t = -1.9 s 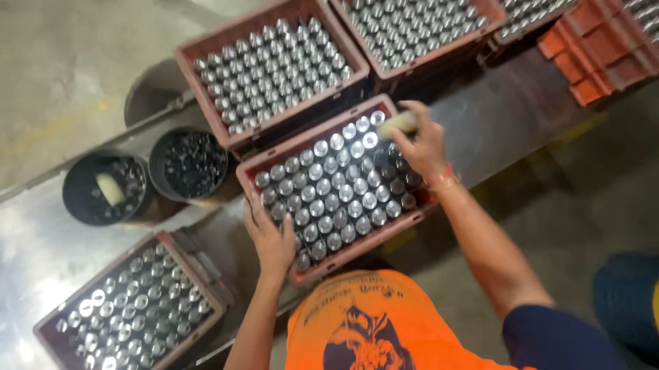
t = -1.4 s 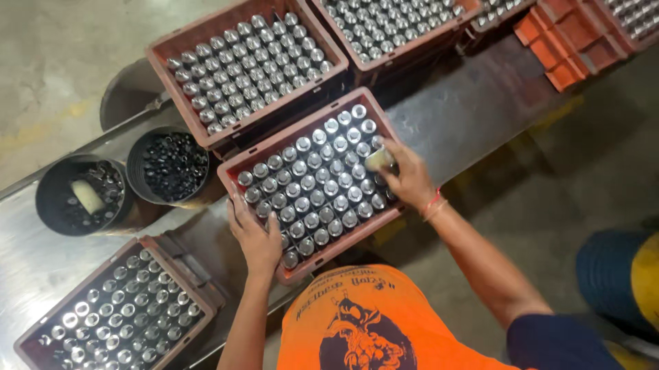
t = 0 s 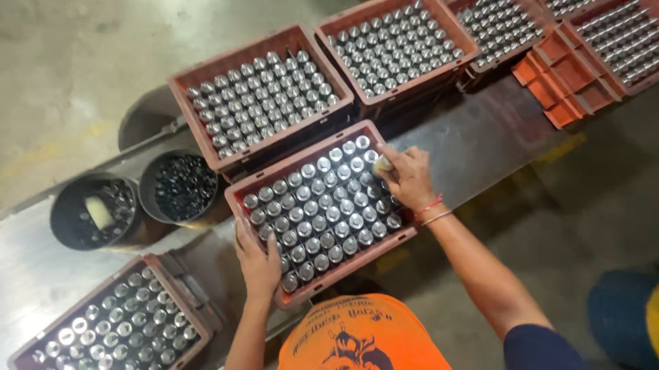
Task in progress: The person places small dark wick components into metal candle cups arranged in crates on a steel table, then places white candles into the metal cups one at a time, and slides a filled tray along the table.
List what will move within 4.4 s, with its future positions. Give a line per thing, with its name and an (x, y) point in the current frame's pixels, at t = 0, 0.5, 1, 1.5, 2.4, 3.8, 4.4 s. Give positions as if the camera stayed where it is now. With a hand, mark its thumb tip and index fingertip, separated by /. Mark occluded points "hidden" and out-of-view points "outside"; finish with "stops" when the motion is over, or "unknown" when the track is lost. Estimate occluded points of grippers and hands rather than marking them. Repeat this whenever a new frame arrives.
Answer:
cream-headed pressing tool: (383, 164) (365, 136) (337, 105) (307, 95) (307, 95) hidden hidden
red crate of metal cups: (320, 213) (320, 213) (320, 213) (330, 209) (339, 227) outside outside
left hand: (273, 238)/(236, 218) (272, 235)/(236, 217) (268, 235)/(233, 225) (247, 233)/(255, 242) (254, 239)/(263, 255) outside outside
right hand: (379, 171)/(381, 144) (365, 137)/(364, 111) (342, 99)/(348, 86) (383, 157)/(395, 155) (425, 177)/(431, 192) (158, 281)/(182, 283) (153, 275)/(187, 280)

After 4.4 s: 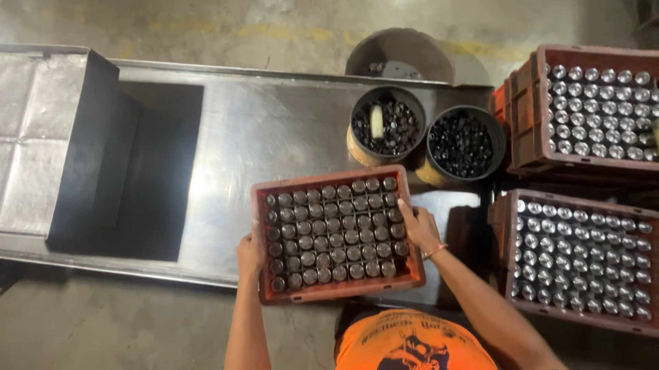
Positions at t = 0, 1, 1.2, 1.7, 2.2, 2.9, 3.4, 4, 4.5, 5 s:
red crate of metal cups: (336, 234) (336, 246) (333, 245) (309, 236) (234, 233) (150, 229) (149, 227) (137, 223) (140, 223) (163, 223)
red crate of metal cups: hidden hidden hidden hidden hidden (219, 253) (219, 252) (204, 249) hidden hidden
left hand: (256, 216)/(261, 237) (333, 283)/(314, 301) (332, 282)/(321, 296) (308, 277)/(298, 289) (226, 273)/(220, 286) (122, 267)/(127, 280) (125, 264)/(126, 278) (110, 260)/(112, 273) (109, 255)/(89, 281) outside
right hand: (400, 202)/(404, 219) (394, 199)/(403, 174) (368, 181)/(370, 176) (346, 181)/(357, 174) (267, 178)/(279, 172) (173, 177)/(193, 174) (171, 175)/(193, 173) (159, 173)/(181, 169) (165, 173)/(186, 169) (187, 172)/(204, 167)

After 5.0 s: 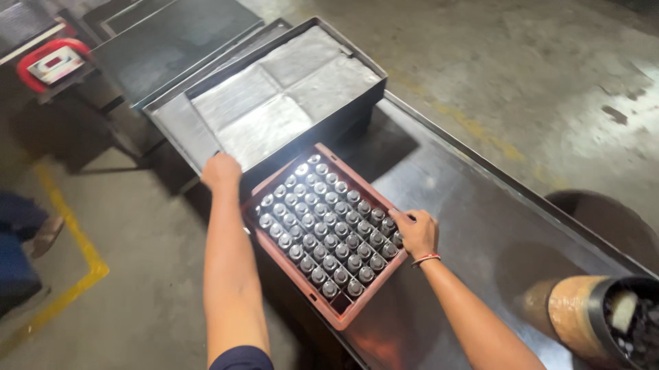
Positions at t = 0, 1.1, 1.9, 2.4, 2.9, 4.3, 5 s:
left hand: (230, 147)/(227, 155) (236, 168)/(235, 183) outside outside outside outside outside
right hand: (392, 212)/(403, 215) (406, 268)/(425, 249) outside outside outside outside outside

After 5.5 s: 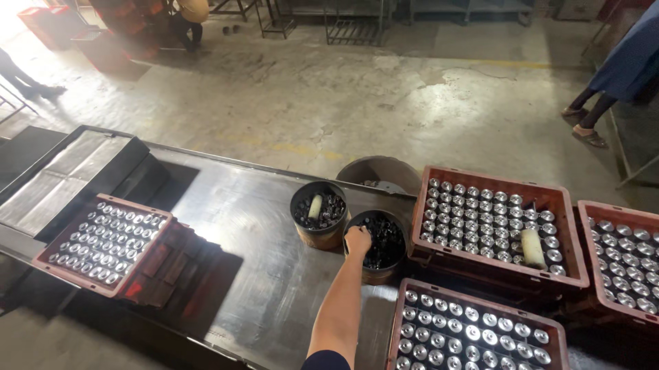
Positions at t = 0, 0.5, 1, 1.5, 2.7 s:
handful of small dark wick components: (360, 232) (387, 273) outside outside (402, 350)
left hand: (369, 212)/(365, 219) (394, 254)/(394, 255) (409, 367)/(409, 368) outside (406, 350)/(406, 362)

